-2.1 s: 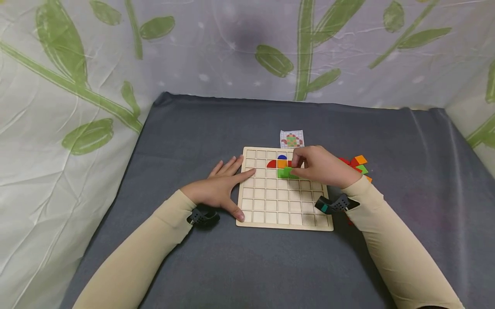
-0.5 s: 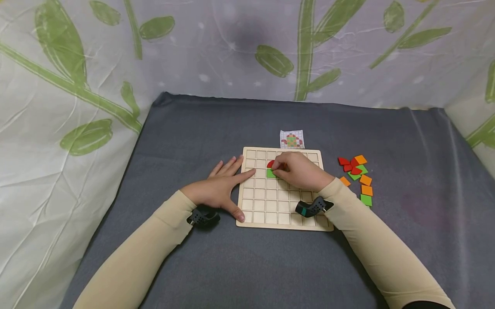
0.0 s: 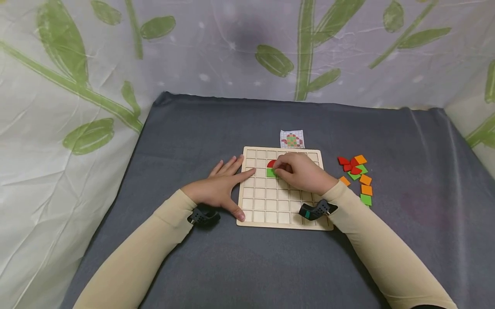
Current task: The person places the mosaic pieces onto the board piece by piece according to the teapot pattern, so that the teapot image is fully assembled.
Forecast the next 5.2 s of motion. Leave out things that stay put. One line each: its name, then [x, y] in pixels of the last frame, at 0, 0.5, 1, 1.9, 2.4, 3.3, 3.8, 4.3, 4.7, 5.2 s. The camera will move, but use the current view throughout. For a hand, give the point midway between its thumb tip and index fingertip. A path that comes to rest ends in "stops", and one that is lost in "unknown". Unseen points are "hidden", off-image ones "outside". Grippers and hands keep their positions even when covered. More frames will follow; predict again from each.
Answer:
orange square tile: [344, 181] hidden hidden [346, 182] [334, 180] [293, 186] stops
right hand: [269, 172] [287, 170] [311, 170] [333, 185] [322, 183] [285, 188] [288, 189] [316, 177] [343, 168] [354, 169]

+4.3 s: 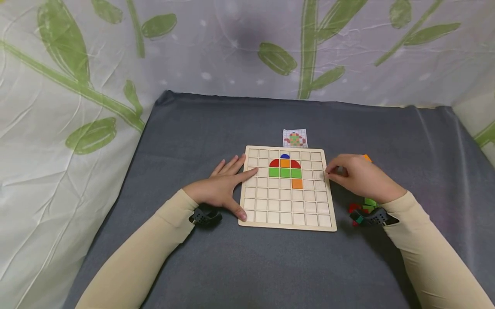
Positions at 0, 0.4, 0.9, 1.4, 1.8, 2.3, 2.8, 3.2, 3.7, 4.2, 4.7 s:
green square tile: [367, 169] [367, 169] [367, 169] [366, 167] [366, 169] [364, 166] [333, 169] [303, 174] [288, 180] stops
right hand: [319, 177] [347, 168] [358, 168] [357, 169] [358, 172] [360, 168] [330, 170] [303, 175] [286, 180] [282, 182] [283, 183]

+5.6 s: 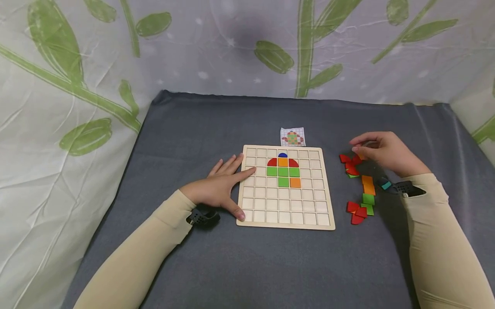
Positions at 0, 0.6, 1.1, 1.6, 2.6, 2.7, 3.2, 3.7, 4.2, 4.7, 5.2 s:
orange square tile: [362, 156] [361, 155] [363, 155] [342, 150] [276, 175] [272, 179] stops
right hand: [343, 148] [352, 154] [353, 154] [335, 150] [272, 175] [268, 178] [265, 181] [270, 181] [295, 176] [329, 176] [352, 177]

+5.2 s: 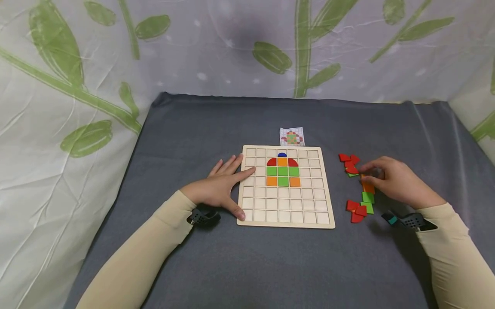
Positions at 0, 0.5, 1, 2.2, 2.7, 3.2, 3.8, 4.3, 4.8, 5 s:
green square tile: [368, 197] [368, 197] [368, 197] [366, 205] [366, 205] [337, 191] [300, 190] [295, 193] stops
right hand: [351, 176] [353, 181] [352, 179] [359, 205] [359, 204] [329, 194] [291, 193] [287, 196] [291, 197] [304, 191]

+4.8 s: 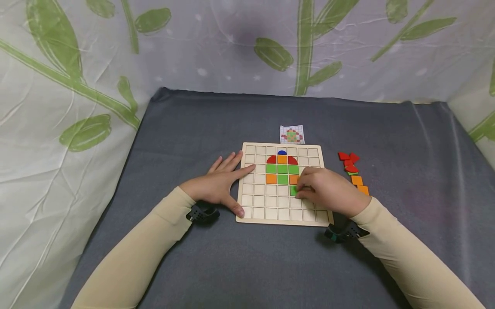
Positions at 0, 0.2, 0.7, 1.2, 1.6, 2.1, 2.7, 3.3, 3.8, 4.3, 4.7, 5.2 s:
orange square tile: [357, 180] [357, 180] [357, 180] [355, 180] [350, 181] [334, 181] [313, 180] [283, 189] stops
right hand: [291, 195] [303, 189] [339, 175] [346, 182] [342, 183] [329, 181] [308, 179] [278, 188] [279, 190] [315, 178] [335, 174] [340, 171]

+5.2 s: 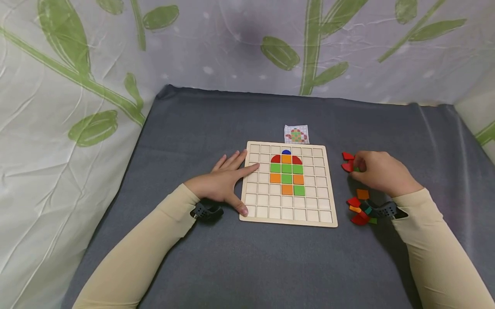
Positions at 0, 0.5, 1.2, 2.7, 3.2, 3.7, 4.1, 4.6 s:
green square tile: [357, 169] [355, 170] [310, 170] [274, 188] stops
right hand: [344, 172] [345, 172] [302, 174] [269, 192] [287, 193] [328, 185] [348, 191] [351, 192]

